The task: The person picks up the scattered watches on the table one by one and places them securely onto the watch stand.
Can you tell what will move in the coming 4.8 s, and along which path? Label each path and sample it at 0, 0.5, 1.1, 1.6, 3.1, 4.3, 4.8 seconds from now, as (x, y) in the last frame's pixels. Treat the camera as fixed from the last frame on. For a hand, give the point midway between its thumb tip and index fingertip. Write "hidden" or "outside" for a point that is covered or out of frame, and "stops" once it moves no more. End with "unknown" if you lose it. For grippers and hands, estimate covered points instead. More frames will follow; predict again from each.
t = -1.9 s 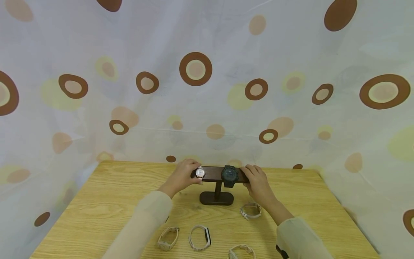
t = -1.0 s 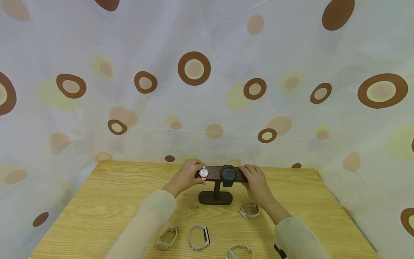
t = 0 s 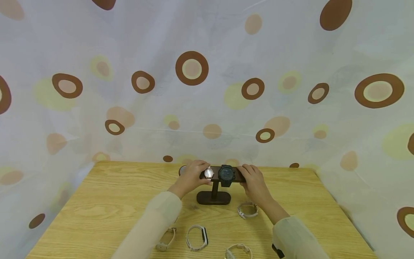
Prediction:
left hand: (217, 172) (218, 172) (218, 172) (219, 172) (212, 171) (233, 200) (232, 207)

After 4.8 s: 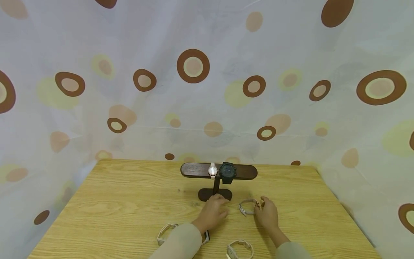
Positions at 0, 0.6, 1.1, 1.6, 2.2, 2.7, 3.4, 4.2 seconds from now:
white-faced watch with pale lilac strap: (248, 208) (244, 211) (234, 213) (223, 213) (224, 204) (226, 203) (229, 204) (236, 204)
left hand: (233, 204) (236, 206) (234, 202) (231, 202) (229, 200) (230, 202) (227, 199) (205, 188)
right hand: (262, 200) (255, 201) (243, 202) (234, 201) (228, 198) (228, 201) (232, 201) (239, 201)

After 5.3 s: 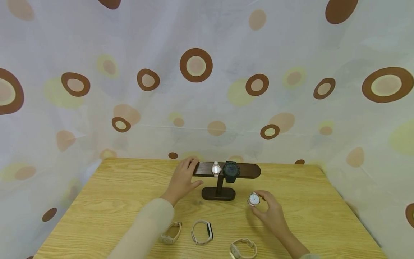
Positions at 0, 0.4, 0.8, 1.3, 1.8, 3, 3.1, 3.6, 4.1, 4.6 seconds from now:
white-faced watch with pale lilac strap: (254, 199) (260, 193) (265, 184) (263, 174) (262, 172) (259, 171) stops
right hand: (255, 198) (261, 192) (266, 182) (264, 173) (263, 170) (260, 170) stops

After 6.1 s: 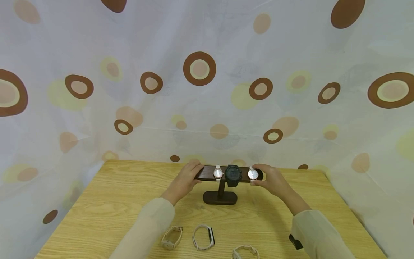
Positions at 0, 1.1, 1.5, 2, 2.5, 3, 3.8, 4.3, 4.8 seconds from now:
left hand: (208, 171) (208, 172) (208, 172) (208, 172) (208, 171) (206, 171) (196, 174) (204, 193) (222, 212)
right hand: (255, 173) (249, 174) (249, 174) (249, 173) (249, 174) (251, 174) (261, 189) (243, 225) (236, 244)

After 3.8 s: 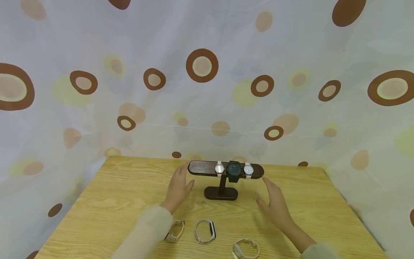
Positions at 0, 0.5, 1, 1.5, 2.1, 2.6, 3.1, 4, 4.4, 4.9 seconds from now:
white-faced watch with cream strap: (244, 250) (244, 250) (237, 249) (236, 242) (228, 221) (226, 215) (224, 213) (209, 204) (200, 199) (195, 196)
left hand: (197, 170) (206, 188) (224, 207) (235, 216) (238, 217) (234, 212) (231, 210) (216, 201) (207, 197) (203, 194)
right hand: (261, 184) (243, 220) (237, 237) (238, 229) (236, 211) (235, 207) (233, 204) (240, 201) (255, 187) (254, 172)

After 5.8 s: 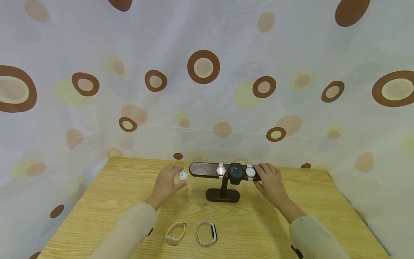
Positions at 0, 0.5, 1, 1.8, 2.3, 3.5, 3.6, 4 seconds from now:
white-faced watch with cream strap: (182, 176) (183, 170) (188, 167) (191, 168) (194, 168) (199, 169) stops
left hand: (192, 175) (192, 169) (196, 167) (199, 168) (202, 168) (208, 169) stops

